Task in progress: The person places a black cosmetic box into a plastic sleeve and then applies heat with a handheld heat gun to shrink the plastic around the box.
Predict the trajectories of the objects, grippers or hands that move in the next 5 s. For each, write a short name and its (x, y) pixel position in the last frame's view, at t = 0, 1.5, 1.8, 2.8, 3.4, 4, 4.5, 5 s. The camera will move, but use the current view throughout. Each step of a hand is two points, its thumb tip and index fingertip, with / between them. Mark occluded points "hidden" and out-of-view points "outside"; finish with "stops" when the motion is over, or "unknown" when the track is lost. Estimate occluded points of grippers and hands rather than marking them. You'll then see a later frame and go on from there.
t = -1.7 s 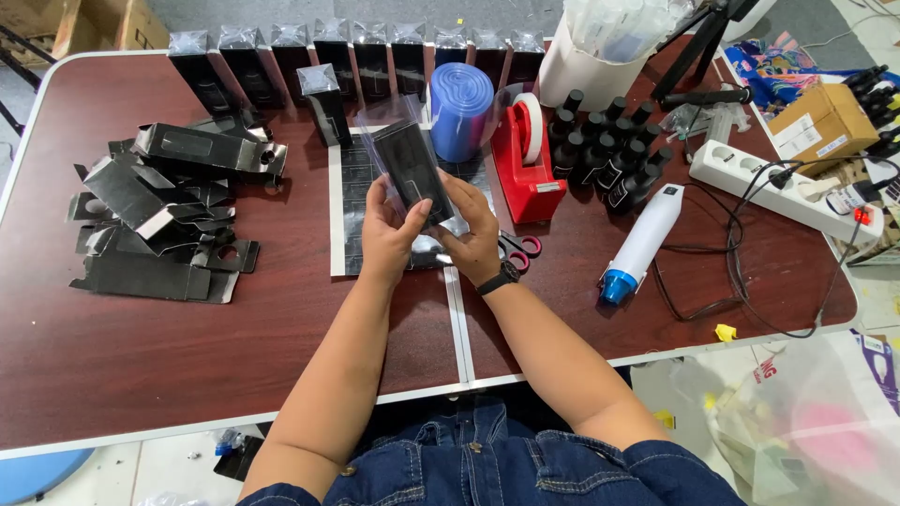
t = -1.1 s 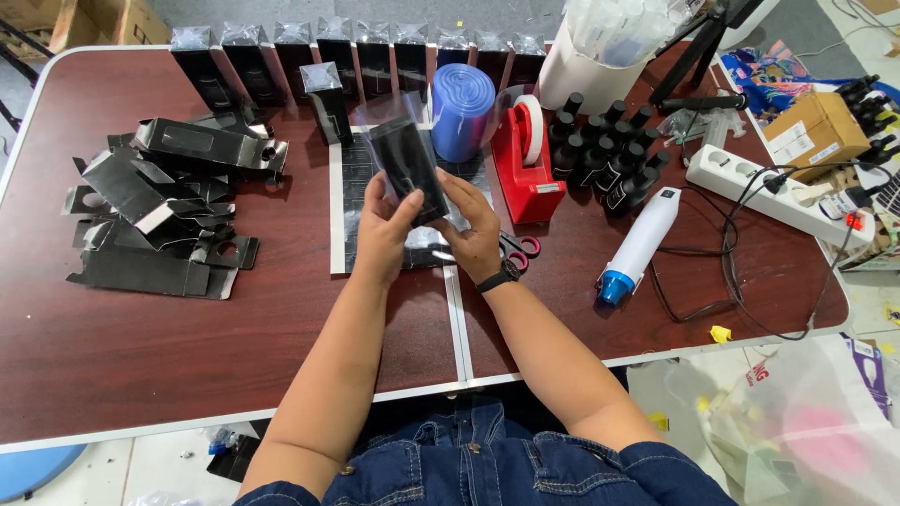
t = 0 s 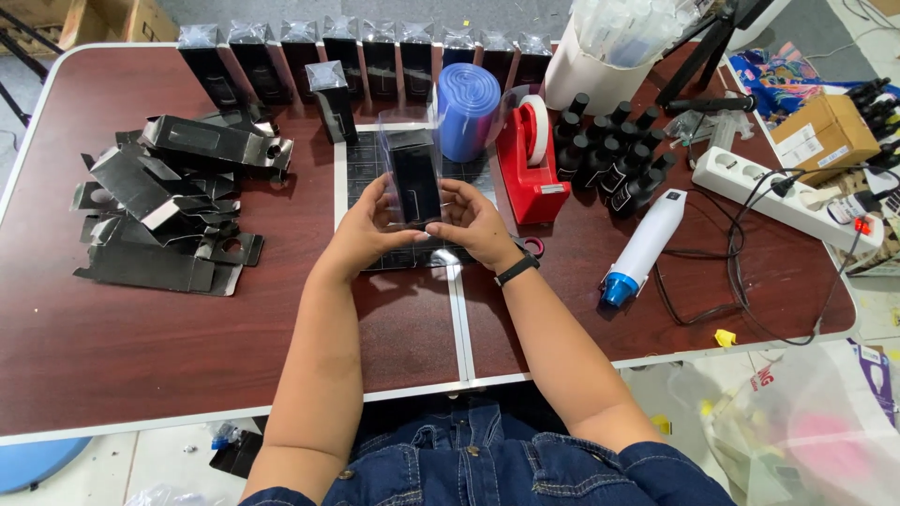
black cosmetic box in clear plastic sleeve: (415, 179) (417, 206) (419, 203) (417, 203) stops
left hand: (421, 239)/(390, 174) (398, 231)/(391, 181) (398, 225)/(388, 172) (416, 234)/(395, 174) (411, 230)/(408, 179) (409, 212)/(409, 192) (406, 206)/(408, 206) (409, 201)/(405, 205)
right hand: (427, 233)/(435, 181) (416, 249)/(427, 195) (428, 208)/(441, 164) (426, 203)/(429, 170) (426, 206)/(423, 180) (426, 209)/(423, 189) (426, 207)/(424, 193) (427, 200)/(428, 195)

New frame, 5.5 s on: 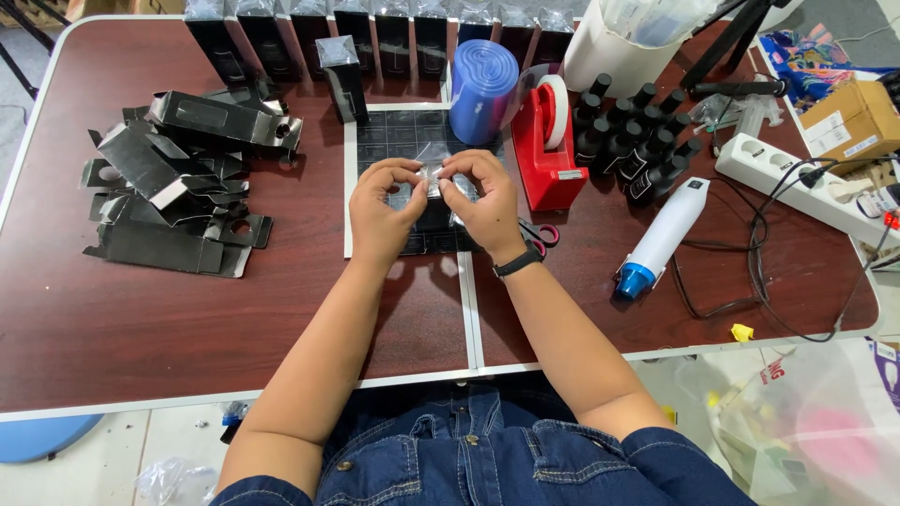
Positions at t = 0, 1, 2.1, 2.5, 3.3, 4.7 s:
left hand: (427, 184)/(422, 185) (425, 180)/(423, 143) (426, 181)/(430, 163) (426, 181)/(427, 171) (420, 177)/(416, 173) (394, 234)/(418, 193)
right hand: (440, 181)/(444, 176) (435, 177)/(431, 141) (436, 176)/(436, 155) (439, 178)/(438, 164) (430, 199)/(430, 169) (442, 209)/(440, 187)

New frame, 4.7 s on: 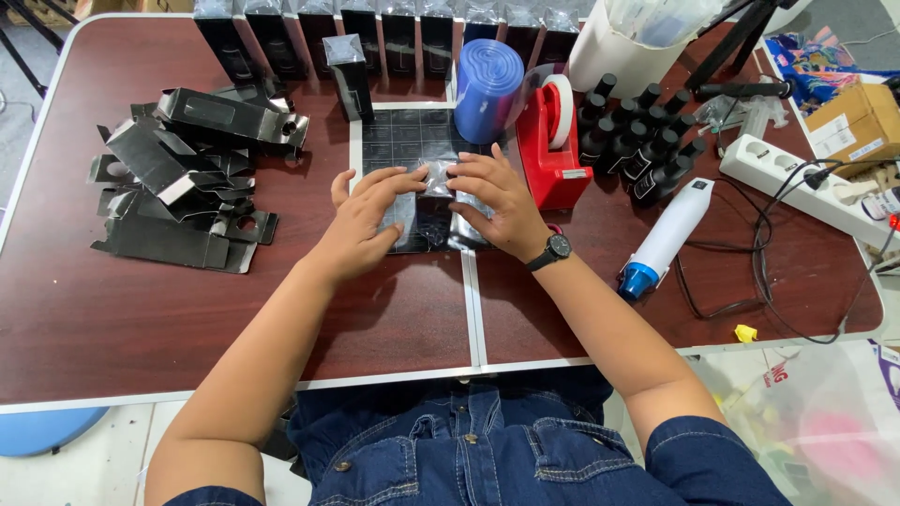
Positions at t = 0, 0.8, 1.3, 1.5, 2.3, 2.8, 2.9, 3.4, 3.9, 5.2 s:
left hand: (398, 231)/(422, 190) (397, 228)/(428, 192) (400, 231)/(434, 193) (401, 232)/(436, 193) (406, 238)/(441, 195) (414, 236)/(442, 197) (424, 232)/(444, 194) (443, 208)/(446, 190) stops
right hand: (446, 207)/(445, 185) (452, 200)/(443, 184) (451, 199)/(442, 185) (451, 200)/(443, 184) (452, 198)/(446, 185) (451, 199)/(460, 191) (452, 199)/(463, 188) (596, 155)/(594, 148) (581, 159)/(579, 167) (582, 172)/(582, 176)

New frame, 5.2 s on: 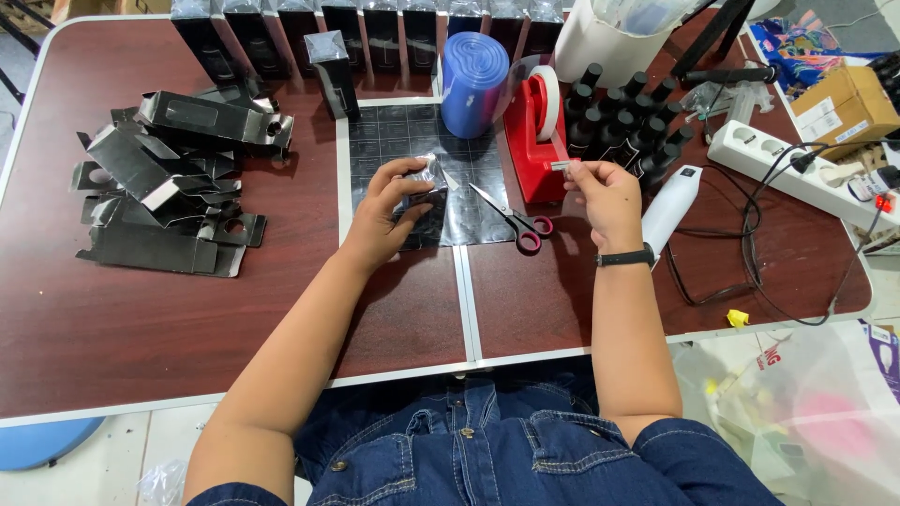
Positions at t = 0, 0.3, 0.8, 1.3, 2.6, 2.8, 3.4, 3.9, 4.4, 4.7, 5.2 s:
piece of clear tape: (565, 170) (566, 172) (562, 177) (535, 199) (431, 185) (429, 187) (426, 186) (433, 180) stops
left hand: (433, 203)/(435, 186) (433, 203)/(435, 186) (434, 201)/(438, 183) (433, 208)/(440, 194) (434, 214)/(440, 205) (435, 214)/(441, 206) (435, 214)/(441, 204) (436, 215)/(440, 207) (436, 215)/(442, 203) (436, 215)/(442, 204) (426, 191)/(422, 176)
right hand: (572, 163)/(571, 167) (568, 172)/(568, 173) (564, 177)/(563, 178) (536, 201)/(534, 198) (434, 181)/(428, 186) (433, 183)/(427, 187) (429, 190)/(429, 181) (436, 190)/(442, 165) (438, 188)/(444, 166) (441, 193)/(445, 166) (439, 196)/(443, 165)

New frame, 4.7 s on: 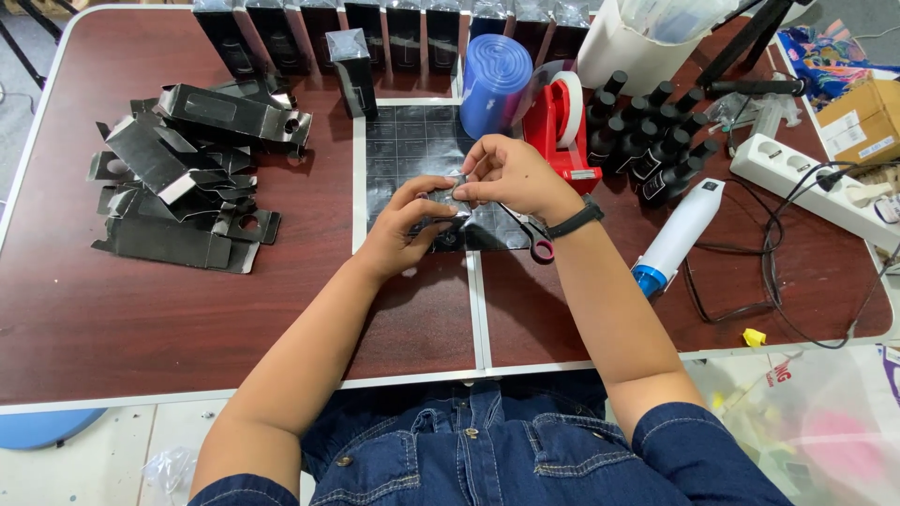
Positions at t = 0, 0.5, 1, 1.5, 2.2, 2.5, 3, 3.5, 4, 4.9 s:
black cosmetic box in clear plastic sleeve: (447, 209) (448, 206) (446, 207) (447, 208) (443, 193) (450, 175) (450, 178) (457, 193) (454, 198) (450, 186)
left hand: (451, 220)/(458, 210) (443, 196)/(440, 181) (438, 191)/(454, 174) (441, 193)/(452, 175) (432, 171)/(443, 152) (447, 228)/(428, 139) (452, 219)/(431, 166) (461, 227)/(447, 172) (453, 231)/(443, 179) (445, 267)/(427, 141)
right hand: (457, 198)/(462, 170) (455, 201)/(461, 169) (456, 203)/(460, 174) (456, 203)/(461, 175) (457, 216)/(459, 162) (454, 196)/(479, 147) (446, 209)/(503, 146) (461, 206)/(477, 167) (469, 218)/(479, 200) (490, 152)/(474, 151)

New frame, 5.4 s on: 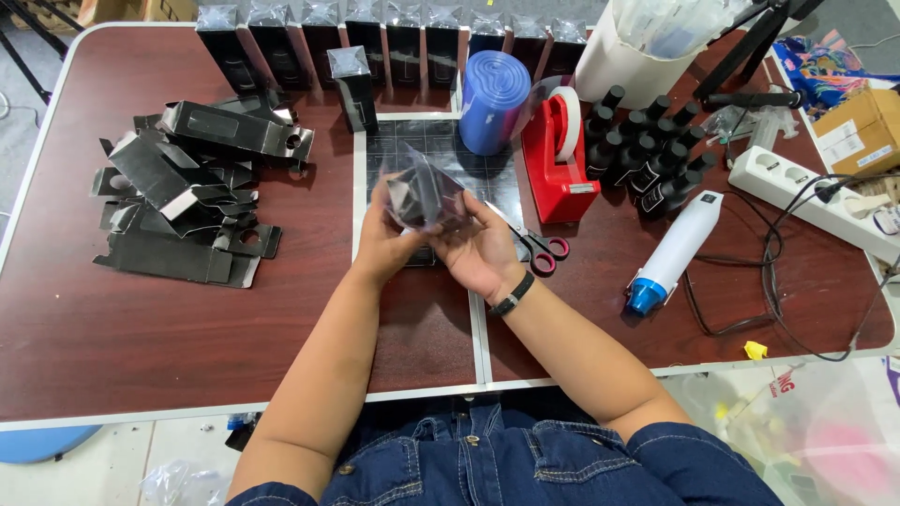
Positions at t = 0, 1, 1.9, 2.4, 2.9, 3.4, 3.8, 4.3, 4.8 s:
black cosmetic box in clear plastic sleeve: (425, 201) (419, 264) (433, 247) (432, 213) (440, 202) (433, 204) (433, 191) (425, 200) (429, 204)
left hand: (443, 230)/(409, 175) (422, 204)/(450, 228) (431, 212)/(456, 199) (391, 208)/(424, 153) (452, 211)/(417, 164) (420, 199)/(408, 152) (426, 215)/(394, 164) (422, 225)/(395, 177) (429, 236)/(404, 185)
right hand: (465, 191)/(448, 199) (468, 229)/(466, 223) (528, 162)/(513, 183) (421, 262)/(425, 226) (434, 224)/(433, 192) (442, 212)/(451, 163) (443, 208)/(463, 159) (443, 211)/(447, 177) (445, 216)/(456, 176)

